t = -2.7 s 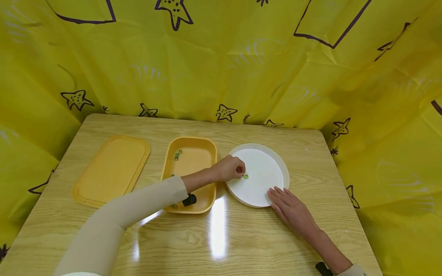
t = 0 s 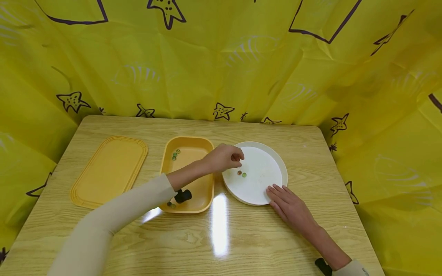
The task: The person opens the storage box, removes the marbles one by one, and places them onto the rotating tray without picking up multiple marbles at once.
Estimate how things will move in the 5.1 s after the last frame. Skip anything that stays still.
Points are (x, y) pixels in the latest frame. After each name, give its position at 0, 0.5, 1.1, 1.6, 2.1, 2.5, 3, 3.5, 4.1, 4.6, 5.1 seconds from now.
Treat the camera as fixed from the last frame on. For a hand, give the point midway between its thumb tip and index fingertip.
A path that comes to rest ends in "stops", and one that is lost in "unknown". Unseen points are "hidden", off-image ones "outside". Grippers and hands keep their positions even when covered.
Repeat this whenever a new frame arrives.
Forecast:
pale green glass marble: (170, 176) (170, 176) hidden hidden hidden hidden hidden (227, 160) (237, 159) (242, 166) (244, 167)
left hand: (245, 163) (212, 161) (184, 170) (177, 172) (179, 173) (189, 170) (213, 163) (231, 163) (241, 159) (246, 168) (248, 168)

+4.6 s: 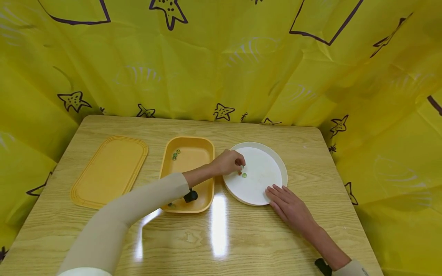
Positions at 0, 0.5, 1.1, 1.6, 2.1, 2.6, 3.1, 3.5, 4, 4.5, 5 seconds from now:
left hand: (246, 168) (248, 168) (248, 168) (248, 169) (248, 168) (248, 169) (248, 169) (249, 167) (249, 156) (224, 154) (195, 170)

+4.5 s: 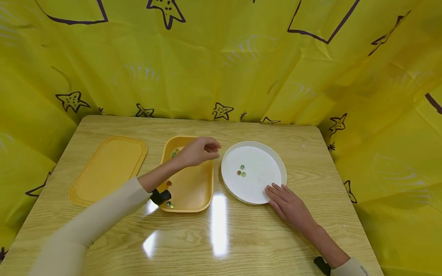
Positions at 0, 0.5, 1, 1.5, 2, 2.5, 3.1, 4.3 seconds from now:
amber-brown glass marble: (169, 183) (169, 183) hidden hidden hidden (193, 170) (218, 162) (240, 159)
left hand: (223, 153) (194, 170) (183, 181) (176, 180) (178, 180) (198, 172) (222, 164) (245, 160)

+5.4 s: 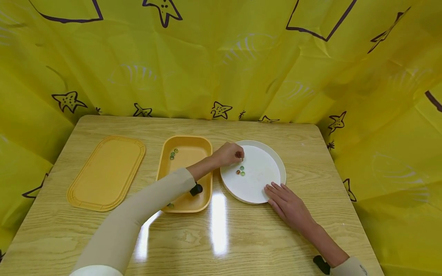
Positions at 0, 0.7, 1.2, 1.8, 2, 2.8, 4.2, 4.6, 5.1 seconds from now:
blue glass marble: (168, 205) (168, 205) (168, 205) (168, 205) (168, 205) (168, 205) (168, 205) (168, 205) (177, 195)
left hand: (245, 160) (246, 163) (246, 163) (246, 162) (246, 160) (233, 160) (174, 199) (170, 199) (169, 204)

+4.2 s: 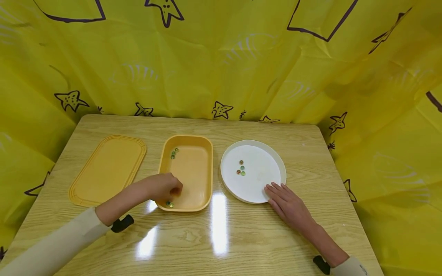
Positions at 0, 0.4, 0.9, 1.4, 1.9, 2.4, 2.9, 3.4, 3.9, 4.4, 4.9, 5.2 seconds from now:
blue glass marble: (168, 203) (168, 203) (176, 194) (185, 185) (193, 177) (214, 174) (228, 174) (242, 174) (248, 174) (252, 182) (253, 185) (253, 185)
left hand: (175, 198) (171, 197) (169, 202) (174, 196) (197, 181) (218, 176) (231, 176) (245, 176) (252, 176) (255, 186) stops

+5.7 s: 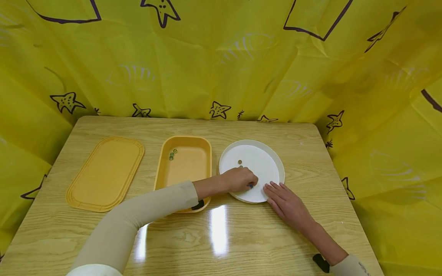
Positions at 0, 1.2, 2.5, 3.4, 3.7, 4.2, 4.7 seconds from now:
yellow-green glass marble: (171, 208) (171, 208) (171, 208) (171, 208) (174, 204) (179, 197) (185, 191)
left hand: (254, 188) (255, 187) (205, 184) (176, 204) (176, 207) (173, 207) (187, 194)

